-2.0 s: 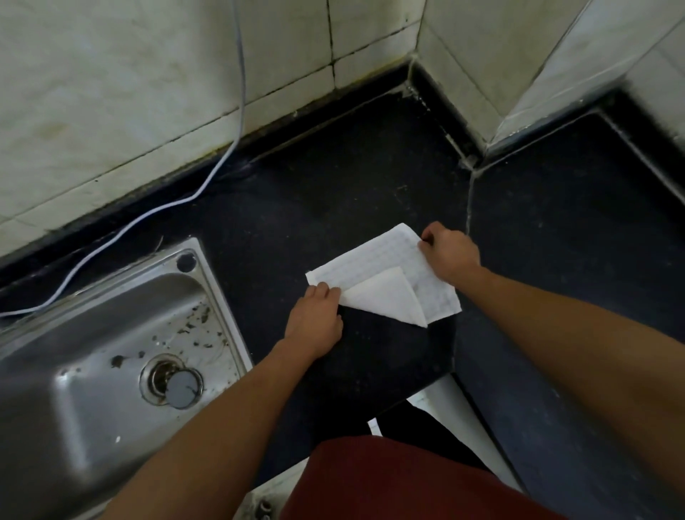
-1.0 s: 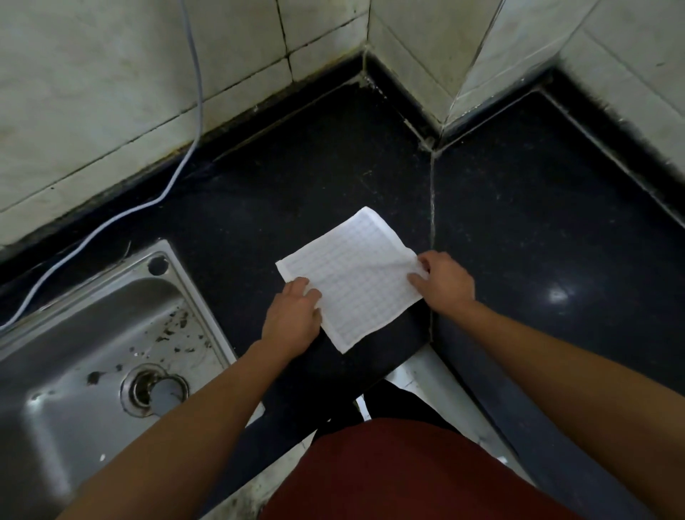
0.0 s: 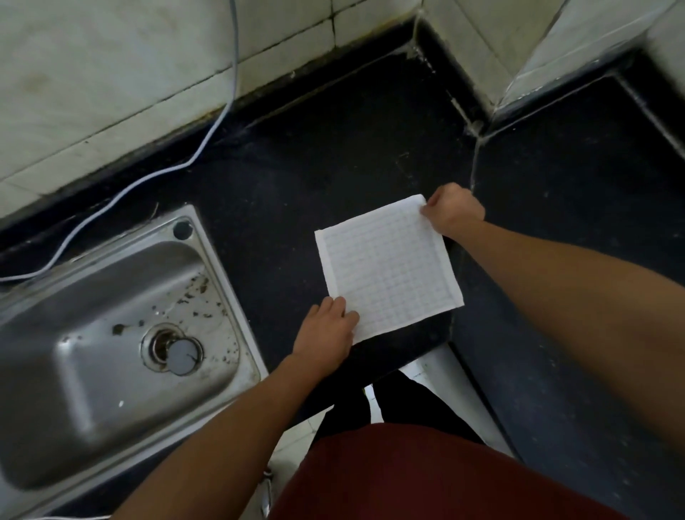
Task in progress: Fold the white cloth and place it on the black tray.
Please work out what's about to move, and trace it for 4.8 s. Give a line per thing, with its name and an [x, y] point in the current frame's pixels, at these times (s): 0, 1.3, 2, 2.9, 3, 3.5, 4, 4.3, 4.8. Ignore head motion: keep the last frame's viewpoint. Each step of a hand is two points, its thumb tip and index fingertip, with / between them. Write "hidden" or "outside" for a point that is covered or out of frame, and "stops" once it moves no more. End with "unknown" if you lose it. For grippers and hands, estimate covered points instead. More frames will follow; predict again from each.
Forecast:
white cloth: [389, 268] [384, 256] [381, 249] [377, 247] [378, 247] [373, 249] [348, 258] [345, 260] [351, 257]
left hand: [351, 326]/[353, 316] [327, 282]/[328, 270] [315, 240]/[315, 241] [335, 283]/[332, 266] [339, 282]/[330, 255] [321, 273]/[311, 255] [278, 301]/[266, 292] [281, 304]/[271, 293] [331, 282]/[324, 248]
right hand: [423, 206]/[432, 203] [447, 237]/[444, 229] [420, 208]/[426, 214] [427, 220]/[438, 212] [424, 221]/[440, 208] [408, 221]/[417, 219] [323, 265]/[330, 256] [314, 268]/[322, 262] [365, 230]/[354, 222]

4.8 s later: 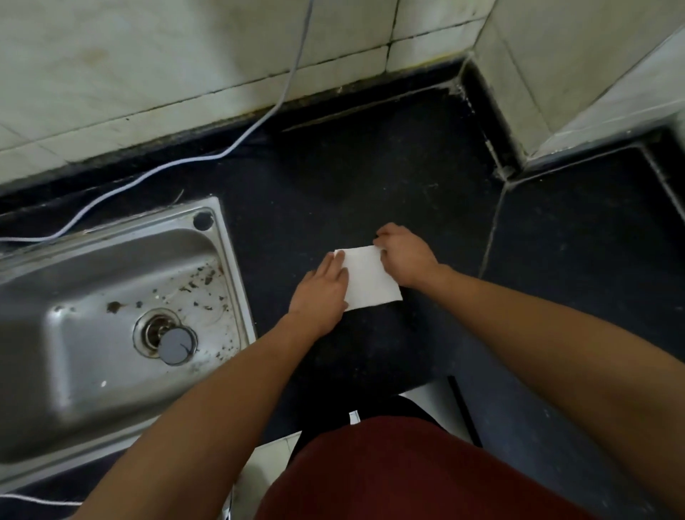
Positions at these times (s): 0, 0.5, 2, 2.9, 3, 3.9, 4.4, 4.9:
white cloth: [368, 277] [368, 277] [600, 515] outside hidden hidden hidden hidden
left hand: [346, 298]/[344, 263] [347, 300]/[345, 262] [585, 480]/[580, 465] outside unknown
right hand: [387, 253]/[376, 243] [402, 302]/[398, 295] outside unknown

